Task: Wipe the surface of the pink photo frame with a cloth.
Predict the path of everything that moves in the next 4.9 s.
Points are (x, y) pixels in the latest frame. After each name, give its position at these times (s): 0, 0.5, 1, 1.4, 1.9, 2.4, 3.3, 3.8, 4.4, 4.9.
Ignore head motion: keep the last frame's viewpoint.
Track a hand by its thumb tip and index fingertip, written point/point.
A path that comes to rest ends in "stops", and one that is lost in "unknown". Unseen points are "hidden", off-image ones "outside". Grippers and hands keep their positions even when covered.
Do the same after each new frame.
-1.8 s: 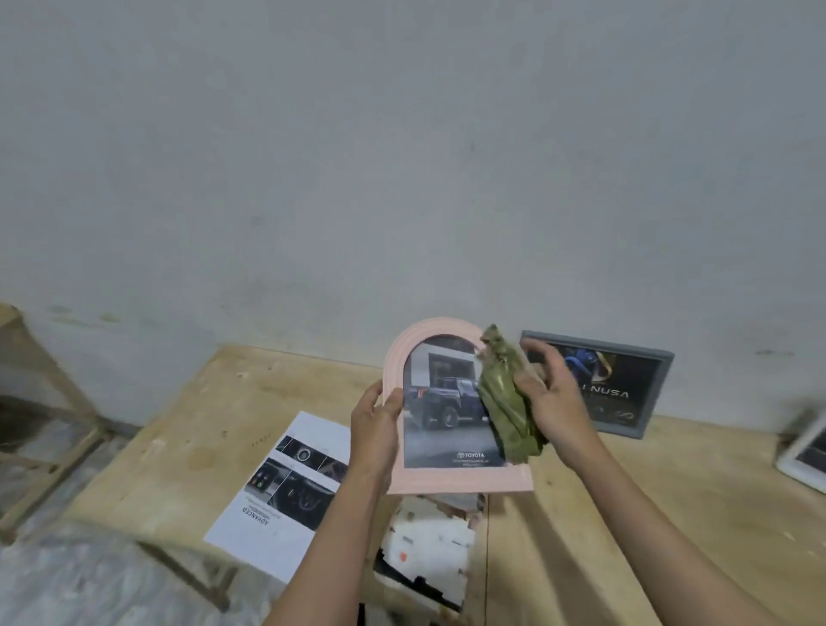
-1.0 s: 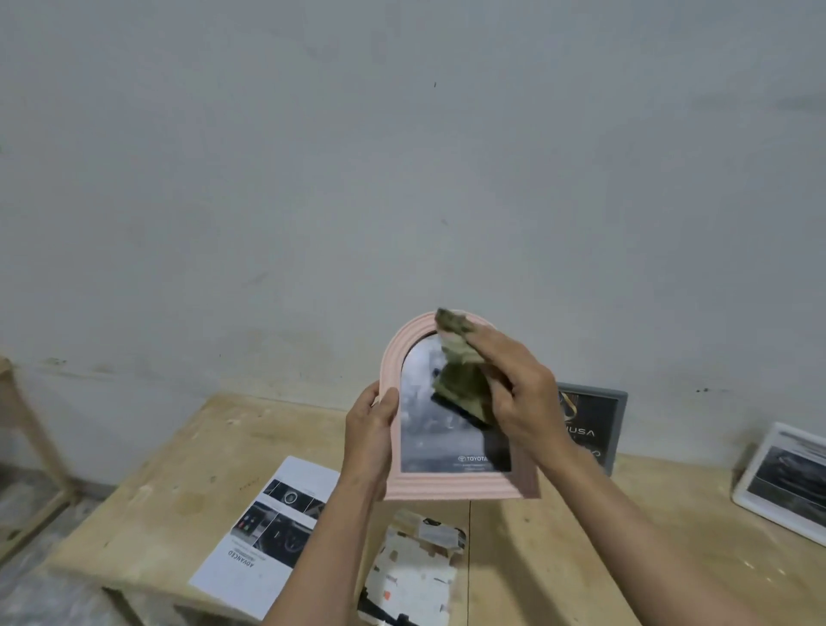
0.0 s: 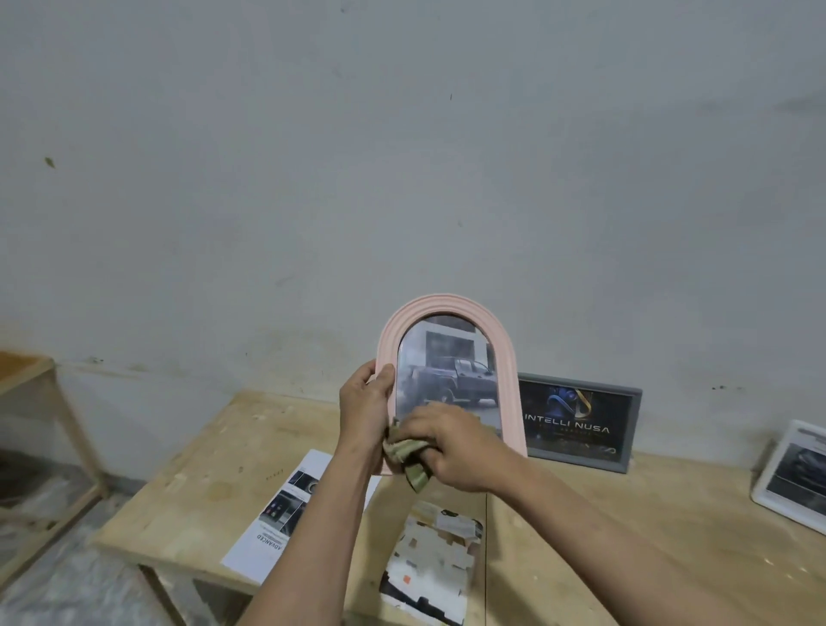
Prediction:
pink arched photo frame: (447, 385) (469, 383) (474, 395) (435, 401) (471, 404) (441, 366) (419, 348) (450, 379) (410, 380) (417, 380)
green striped cloth: (408, 456) (423, 423) (461, 306) (428, 416) (449, 335) (438, 337) (451, 334) (472, 302) (454, 434) (443, 390)
left hand: (389, 368)/(401, 368) (410, 368)/(422, 370) (415, 373)/(429, 372) (383, 382)/(395, 380) (416, 376)/(434, 367) (380, 346)/(399, 345) (366, 333)/(374, 326) (390, 360)/(400, 355) (354, 364)/(366, 362) (363, 367)/(371, 363)
right hand: (423, 448)/(389, 438) (427, 425)/(412, 425) (470, 326)/(456, 301) (441, 398)/(414, 371) (448, 361)/(448, 313) (461, 345)/(439, 310) (464, 380)/(450, 333) (494, 318)/(471, 284) (474, 437)/(445, 436) (467, 402)/(445, 385)

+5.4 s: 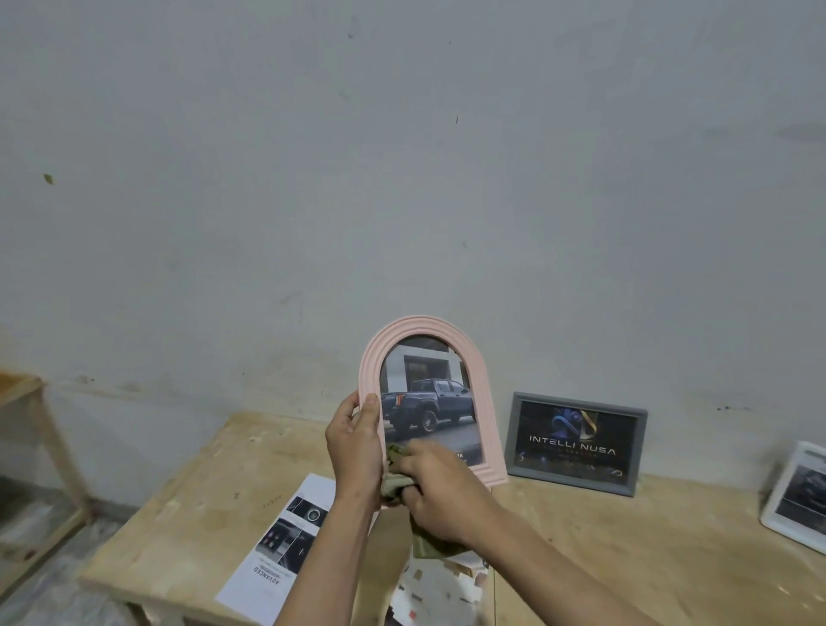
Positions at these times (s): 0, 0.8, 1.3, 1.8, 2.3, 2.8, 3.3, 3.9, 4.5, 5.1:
pink arched photo frame: (429, 405) (430, 401) (413, 409) (408, 416) (406, 380) (384, 403) (379, 435) (432, 429) (628, 419) (711, 456)
green striped cloth: (399, 480) (392, 340) (416, 345) (413, 462) (435, 425) (436, 409) (440, 452) (447, 455) (453, 459) (453, 459)
left hand: (372, 399)/(381, 396) (368, 386)/(377, 377) (354, 383)/(369, 382) (354, 401)/(363, 402) (367, 365)/(370, 366) (355, 396)/(357, 393) (350, 421)/(351, 426) (400, 411)/(398, 418) (582, 405)/(584, 401) (680, 441)/(673, 435)
right hand: (404, 477)/(390, 477) (422, 365)/(392, 339) (442, 354)/(405, 325) (440, 437)/(403, 439) (461, 425)/(433, 405) (443, 387)/(434, 378) (457, 454)/(440, 448) (476, 406)/(473, 416) (692, 433)/(681, 425) (760, 458)/(756, 463)

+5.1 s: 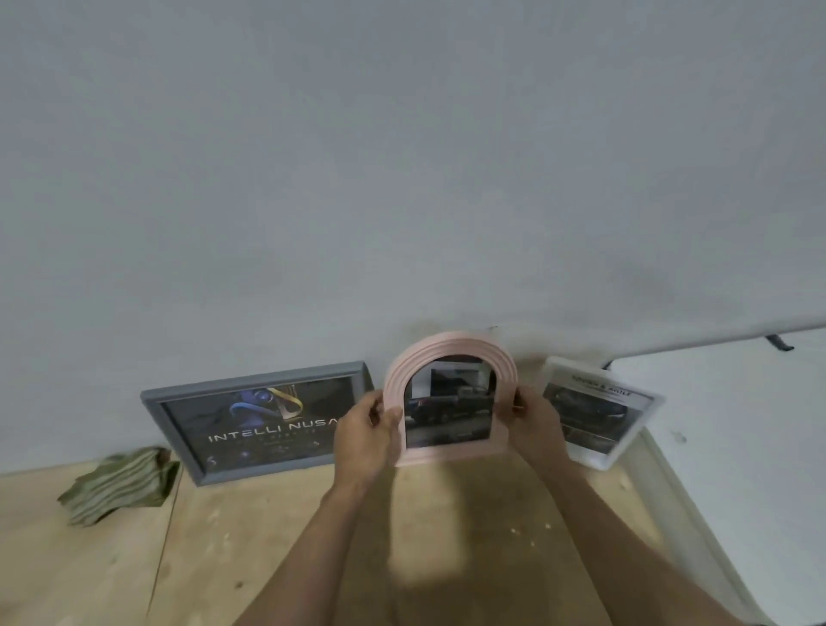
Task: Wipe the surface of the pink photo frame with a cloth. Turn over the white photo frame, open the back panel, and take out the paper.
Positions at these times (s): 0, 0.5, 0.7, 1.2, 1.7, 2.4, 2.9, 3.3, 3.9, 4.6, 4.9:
white photo frame: (594, 413) (594, 413) (594, 413) (594, 413) (578, 411) (457, 503) outside outside outside outside outside
brown back panel with stand: hidden hidden hidden hidden hidden (466, 559) outside outside outside outside outside
left hand: (397, 409)/(394, 396) (405, 400)/(402, 391) (404, 401)/(401, 391) (438, 410)/(430, 403) (565, 392)/(554, 382) (435, 537)/(438, 530) outside outside outside outside outside
right hand: (498, 402)/(494, 408) (495, 397)/(495, 398) (495, 397)/(493, 397) (508, 425)/(524, 403) (639, 421)/(646, 398) outside/(466, 594) outside outside outside outside outside

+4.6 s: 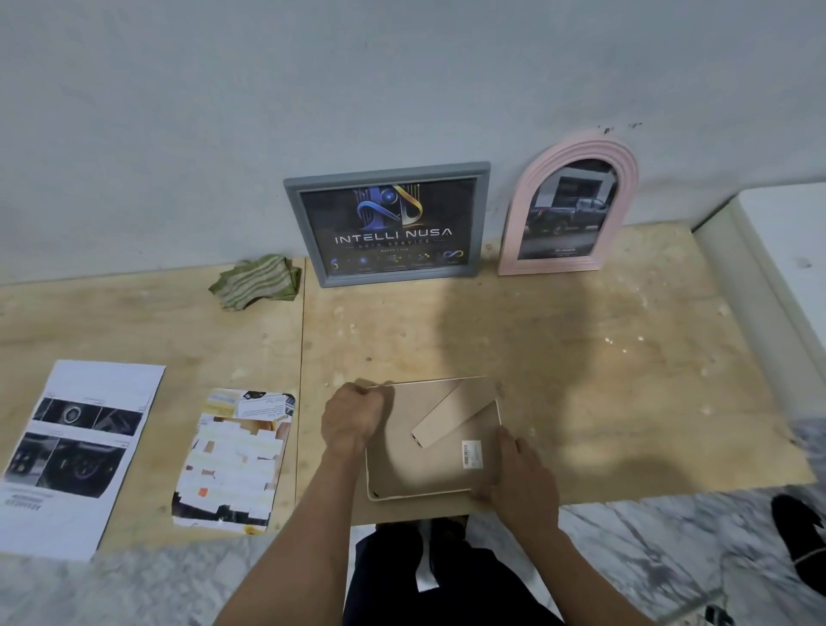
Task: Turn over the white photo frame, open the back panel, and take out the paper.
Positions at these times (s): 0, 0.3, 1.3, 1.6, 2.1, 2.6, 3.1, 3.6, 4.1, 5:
white photo frame: (432, 438) (433, 439) (433, 437) (432, 444) (432, 438) (460, 433) (439, 431) stops
brown back panel with stand: (432, 438) (433, 442) (430, 445) (425, 449) (406, 450) (387, 450) (439, 412) (604, 429) (646, 418) (628, 427)
left hand: (373, 391)/(368, 395) (389, 396)/(382, 397) (374, 438)/(369, 422) (371, 446)/(370, 451) (350, 451)/(353, 445) (325, 443)/(324, 437) (381, 398)/(382, 394) (520, 418)/(529, 412) (558, 412)/(562, 420) (383, 449)/(366, 431)
right hand: (483, 485)/(502, 428) (481, 483)/(500, 429) (470, 486)/(501, 428) (470, 487)/(500, 427) (475, 485)/(499, 427) (467, 484)/(486, 435) (531, 433)/(521, 419) (682, 462)/(675, 453) (713, 437)/(698, 433) (469, 427)/(482, 418)

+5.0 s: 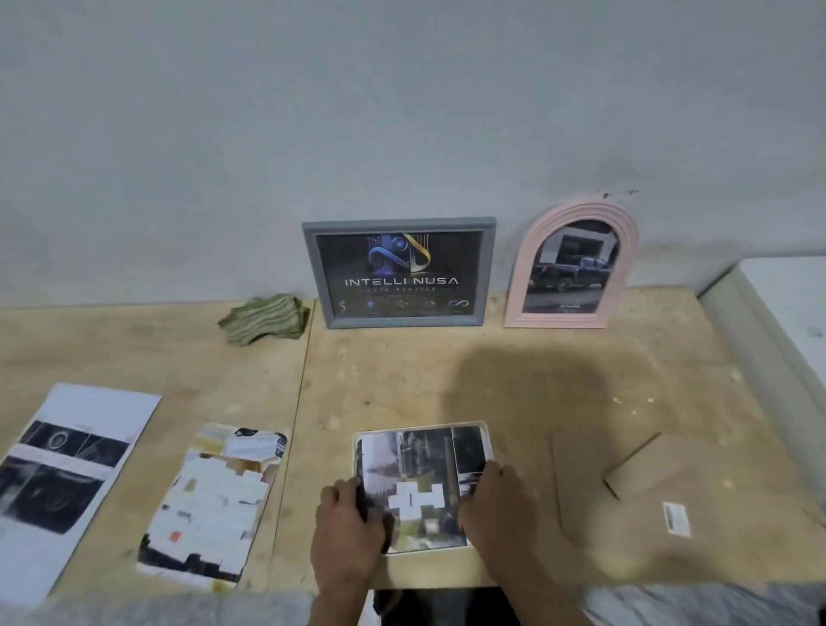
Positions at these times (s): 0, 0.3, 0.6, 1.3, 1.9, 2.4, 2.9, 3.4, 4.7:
dark printed photo paper: (423, 487) (423, 488) (431, 487) (438, 483) (435, 485) (436, 479) (413, 430) (220, 419) (51, 492)
white patchy paper: (213, 505) (213, 505) (213, 505) (213, 505) (213, 505) (213, 505) (213, 505) (213, 505) (238, 497)
left hand: (373, 501)/(357, 480) (386, 488)/(368, 485) (397, 490)/(371, 484) (416, 480)/(397, 492) (411, 478)/(387, 485) (400, 475)/(381, 487) (354, 469)/(362, 462) (146, 467)/(156, 463) (96, 586)/(103, 584)
right hand: (467, 482)/(481, 473) (461, 470)/(486, 472) (463, 471)/(483, 470) (474, 485)/(489, 480) (474, 463)/(484, 473) (480, 471)/(485, 465) (462, 406)/(453, 400) (262, 379)/(256, 367) (206, 415)/(207, 414)

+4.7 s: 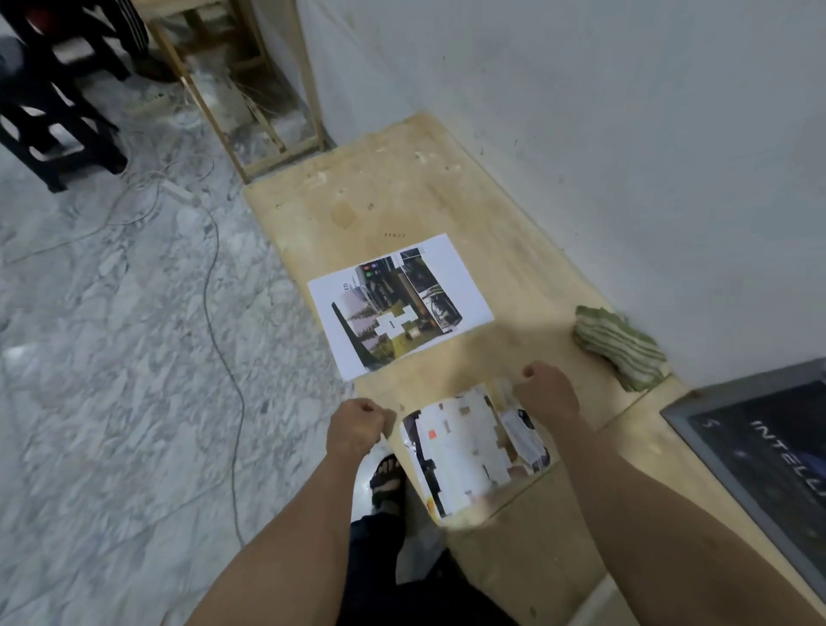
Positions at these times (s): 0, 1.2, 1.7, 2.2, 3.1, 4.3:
white patchy paper: (470, 447) outside outside outside outside outside
left hand: (386, 423)/(392, 429) (533, 575)/(538, 574) outside (630, 625)/(635, 601) outside/(656, 588) outside
right hand: (525, 387)/(523, 384) outside outside outside outside outside

